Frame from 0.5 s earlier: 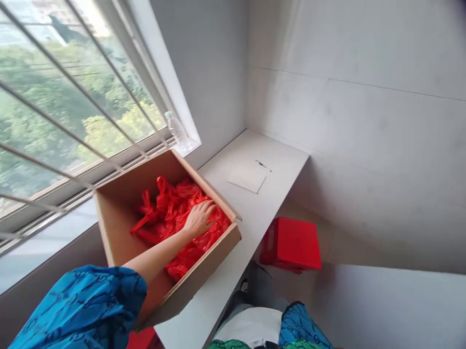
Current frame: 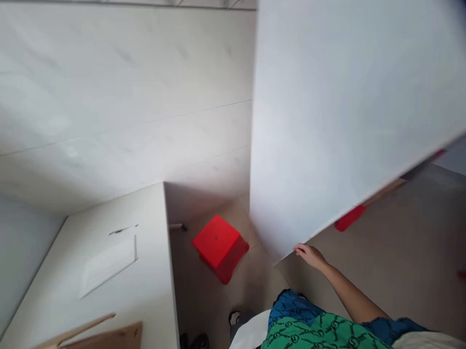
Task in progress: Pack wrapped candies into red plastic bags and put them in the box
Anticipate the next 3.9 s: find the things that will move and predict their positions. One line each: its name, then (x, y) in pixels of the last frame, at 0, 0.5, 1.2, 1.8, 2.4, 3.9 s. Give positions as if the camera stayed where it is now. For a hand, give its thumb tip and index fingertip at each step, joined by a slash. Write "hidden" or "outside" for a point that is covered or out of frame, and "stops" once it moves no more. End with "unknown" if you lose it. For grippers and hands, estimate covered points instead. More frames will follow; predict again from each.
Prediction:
bunch of knotted red plastic bags: hidden (383, 155) (383, 155) (375, 155) (367, 164) (363, 155)
right hand: (297, 250)/(293, 252) (407, 263)/(396, 261) (450, 168)/(440, 172) (392, 149)/(393, 148) (378, 169)/(380, 159) (364, 154)/(365, 149)

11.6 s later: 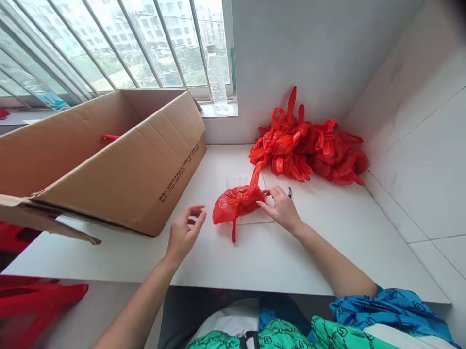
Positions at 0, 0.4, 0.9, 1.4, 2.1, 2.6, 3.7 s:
knotted red plastic bag: (237, 203) (243, 201) (230, 204) (227, 204) (243, 203) stops
left hand: (206, 215)/(206, 209) (223, 199)/(223, 188) (227, 188)/(233, 192) (218, 198)/(222, 187) (248, 219)/(249, 191) stops
right hand: (261, 202)/(261, 193) (267, 198)/(262, 192) (246, 199)/(244, 188) (243, 196)/(242, 189) (243, 206)/(248, 187) stops

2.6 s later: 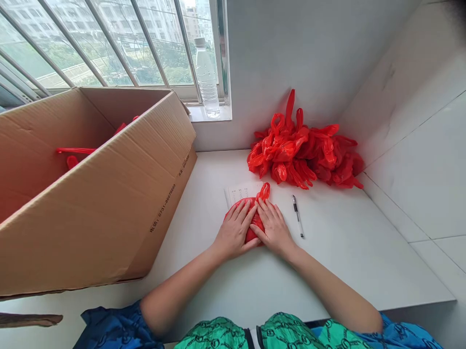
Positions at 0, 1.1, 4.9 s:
knotted red plastic bag: (250, 219) (250, 220) outside
right hand: (253, 225)/(256, 203) (251, 227)/(254, 204) (266, 199)/(264, 200)

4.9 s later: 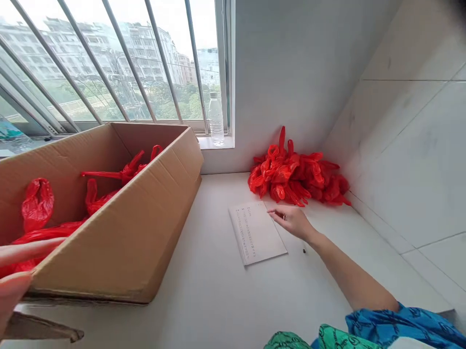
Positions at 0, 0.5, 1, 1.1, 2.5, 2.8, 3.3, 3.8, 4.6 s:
knotted red plastic bag: hidden (291, 178) (284, 200) (268, 220) (253, 235) stops
right hand: (272, 214)/(269, 216) (291, 165)/(296, 165) (291, 184)/(285, 185) (276, 203)/(271, 200) (263, 236)/(261, 229) (266, 230)/(260, 218) (257, 242)/(257, 217) unknown

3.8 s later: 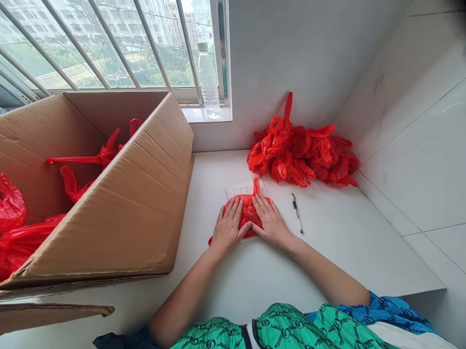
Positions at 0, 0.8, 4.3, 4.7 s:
knotted red plastic bag: hidden hidden (273, 141) (280, 150)
left hand: (249, 222)/(243, 201) (250, 223)/(244, 202) (236, 282)/(243, 283) unknown

